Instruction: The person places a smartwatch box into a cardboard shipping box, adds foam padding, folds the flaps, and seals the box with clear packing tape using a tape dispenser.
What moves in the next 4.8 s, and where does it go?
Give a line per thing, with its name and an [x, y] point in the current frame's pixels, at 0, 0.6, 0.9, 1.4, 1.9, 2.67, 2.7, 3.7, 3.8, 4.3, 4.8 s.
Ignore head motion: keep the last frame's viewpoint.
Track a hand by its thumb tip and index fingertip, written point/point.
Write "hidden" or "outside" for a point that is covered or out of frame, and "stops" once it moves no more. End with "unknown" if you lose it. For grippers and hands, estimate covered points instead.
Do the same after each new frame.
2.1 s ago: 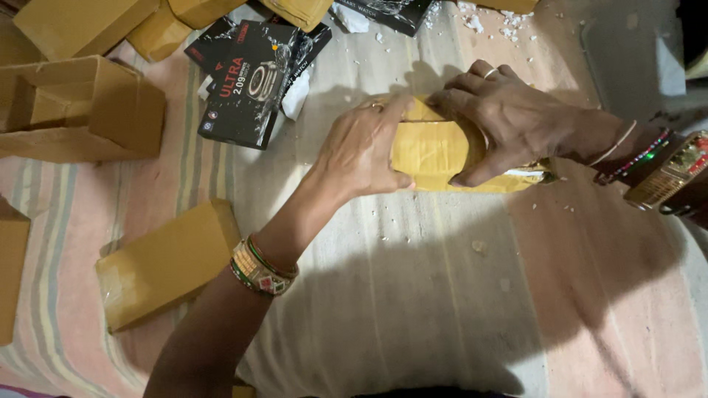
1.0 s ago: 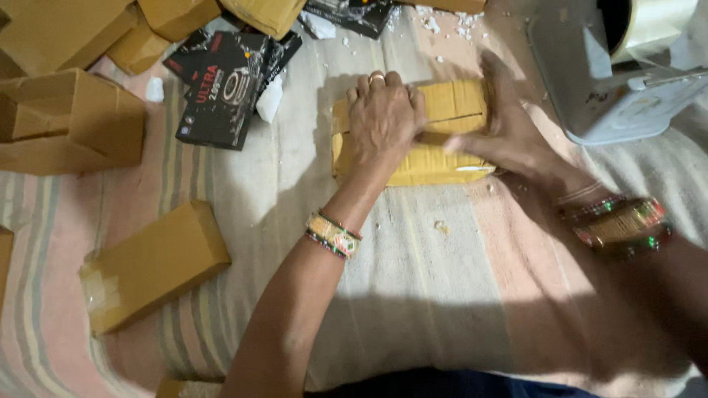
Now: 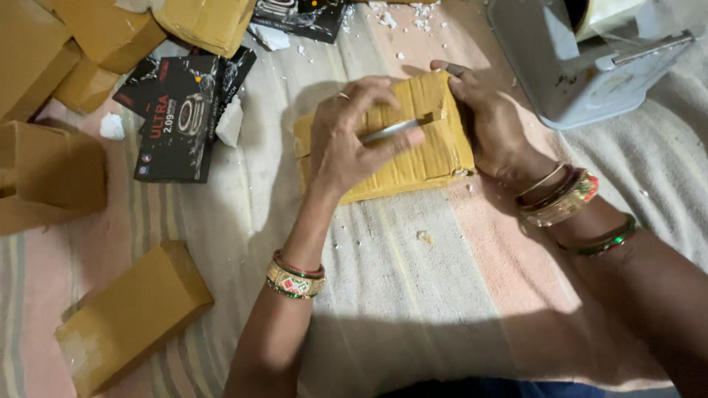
yellow-brown cardboard shipping box: [385, 139] [384, 143] [376, 145] [375, 148] [382, 140] [360, 135] [358, 135] [368, 144] [371, 155] stops
left hand: [418, 134]/[396, 108] [415, 158]/[394, 150] [418, 158]/[397, 153] [417, 151]/[394, 149] [381, 148]/[364, 147] [344, 153]/[329, 157] [343, 152]/[329, 157] [384, 160]/[363, 161] [401, 163]/[378, 161] [414, 164]/[392, 163] [414, 166]/[394, 163]
right hand: [456, 78]/[429, 71] [446, 68]/[436, 93] [437, 78]/[449, 91] [445, 75]/[449, 98] [458, 111]/[425, 107] [399, 127]/[385, 80] [397, 126]/[384, 81] [391, 128]/[399, 83] [401, 129]/[412, 89] [417, 138]/[424, 108] [443, 115]/[423, 111]

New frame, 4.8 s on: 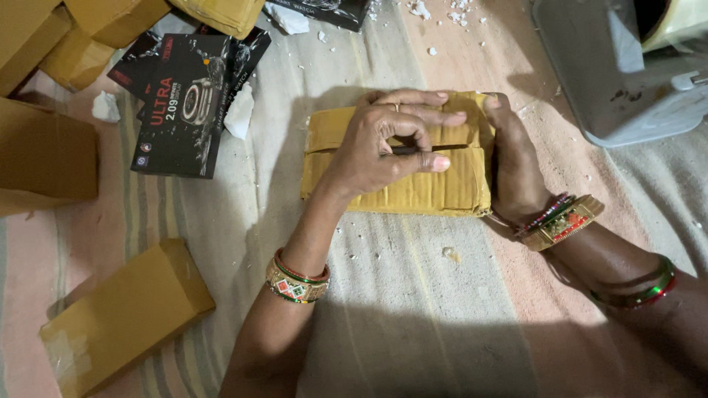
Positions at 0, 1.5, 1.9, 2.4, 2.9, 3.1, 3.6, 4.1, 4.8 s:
yellow-brown cardboard shipping box: [399, 155] [396, 159] [392, 168] [390, 163] [391, 162] [392, 165] [391, 154] [399, 161] [401, 153]
left hand: [446, 166]/[424, 162] [451, 171]/[422, 132] [435, 218]/[415, 145] [437, 215]/[414, 146] [434, 193]/[406, 152] [426, 160]/[402, 151] [426, 138]/[430, 91] [433, 129]/[426, 102] [430, 123]/[425, 102]
right hand: [485, 112]/[456, 105] [438, 215]/[432, 145] [446, 215]/[431, 146] [438, 211]/[431, 141] [435, 210]/[446, 163] [433, 211]/[449, 160] [435, 214]/[440, 129] [449, 202]/[478, 159] outside

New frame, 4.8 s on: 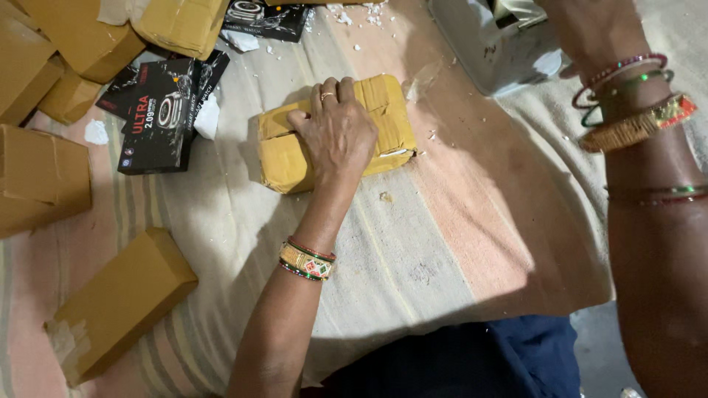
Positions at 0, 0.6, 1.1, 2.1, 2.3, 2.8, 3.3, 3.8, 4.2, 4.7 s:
strip of clear tape: hidden [575, 48] [550, 112] [384, 111] [387, 111] [389, 110] [385, 113] [387, 110] [379, 112] hidden
left hand: [355, 106]/[348, 90] [353, 101]/[344, 87] [353, 101]/[345, 87] [370, 110]/[348, 87] [363, 108]/[344, 82] [377, 103]/[348, 83] [363, 102]/[346, 85] [369, 101]/[347, 78] [365, 105]/[348, 79] [333, 136]/[317, 110]
right hand: [546, 18]/outside [587, 55]/[586, 63] [556, 111]/[562, 116] [390, 112]/[422, 112] [388, 111]/[418, 105] [390, 112]/[427, 108] [430, 80]/[461, 51] [395, 91]/[401, 77] [378, 95]/[380, 71] [369, 108]/[360, 98]

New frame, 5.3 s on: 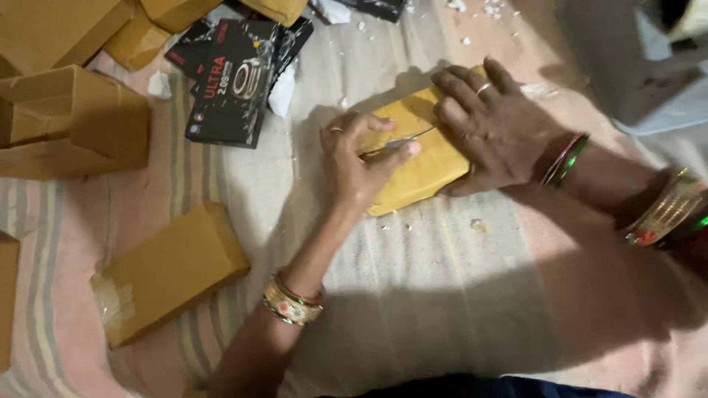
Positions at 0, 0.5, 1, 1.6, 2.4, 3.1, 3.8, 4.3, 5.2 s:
left hand: [417, 145]/[388, 126] [397, 185]/[383, 146] [392, 171]/[382, 153] [389, 168]/[378, 158] [382, 156]/[367, 161] [382, 152]/[363, 164] [382, 152]/[365, 166] [382, 155]/[365, 171] [393, 160]/[377, 153]
right hand: [445, 191]/[438, 99] [439, 198]/[387, 109] [432, 201]/[376, 112] [431, 206]/[380, 158] outside outside unknown

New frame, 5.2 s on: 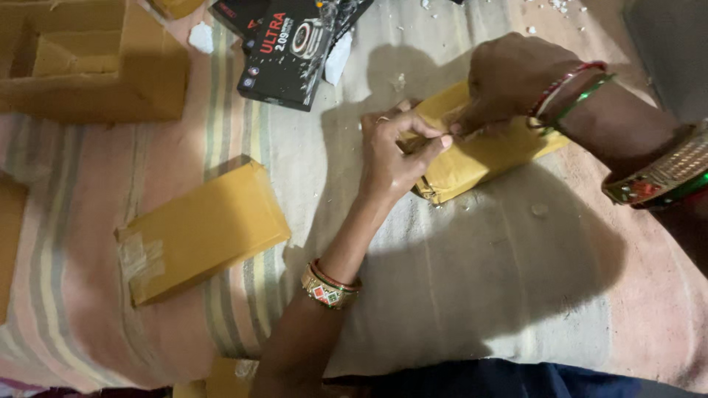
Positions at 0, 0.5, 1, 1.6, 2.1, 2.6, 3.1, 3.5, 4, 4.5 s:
yellow-brown cardboard shipping box: [481, 130] [487, 128] [500, 122] [488, 126] [488, 115] [494, 118] [555, 117] [547, 112] [539, 131] [642, 43]
strip of clear tape: [451, 122] [466, 119] hidden hidden [457, 115] [456, 128] [548, 162] [551, 154] [528, 173] hidden
left hand: [450, 143]/[434, 135] [453, 146]/[438, 135] [441, 157]/[428, 147] [433, 164]/[394, 110] [441, 158]/[406, 96] [529, 95]/[508, 69] [575, 81]/[543, 4] [566, 83]/[524, 29] [554, 89]/[529, 37] [628, 96]/outside
right hand: [463, 136]/[497, 112] [476, 126]/[521, 37] [422, 91]/[433, 38] [413, 107]/[412, 48] [534, 61]/[544, 18] [582, 115]/[592, 59] [567, 91]/[610, 11] [546, 94]/[564, 55] [548, 90]/[570, 43] outside

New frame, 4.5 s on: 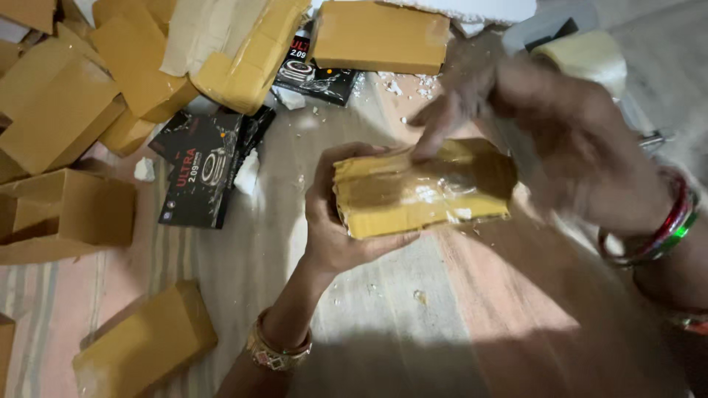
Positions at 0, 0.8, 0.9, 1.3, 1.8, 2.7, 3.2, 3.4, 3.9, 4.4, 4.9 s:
yellow-brown cardboard shipping box: [420, 190] [410, 196] [407, 199] [421, 179] [396, 172] [404, 159] [406, 165] [408, 166] [402, 168] [381, 171] [364, 162]
strip of clear tape: hidden hidden hidden hidden hidden hidden [684, 143] [672, 174] [655, 192] [445, 164] [466, 161]
left hand: [427, 230]/[373, 144] [414, 214]/[372, 143] [414, 206]/[374, 147] [402, 171]/[400, 153] [409, 175]/[388, 111] [445, 166]/[421, 117] [445, 163]/[415, 112] [442, 161]/[415, 110] [447, 169]/[418, 113] [433, 173]/[399, 140] [413, 153]/[383, 129]
right hand: [498, 179]/[432, 104] [299, 126]/[304, 57] [302, 124]/[308, 64] [479, 76]/[441, 49] [411, 194]/[423, 102] [648, 120]/[673, 115] outside [679, 179]/[675, 188] [675, 195]/[685, 192] [456, 157]/[454, 150] [476, 138]/[473, 128]

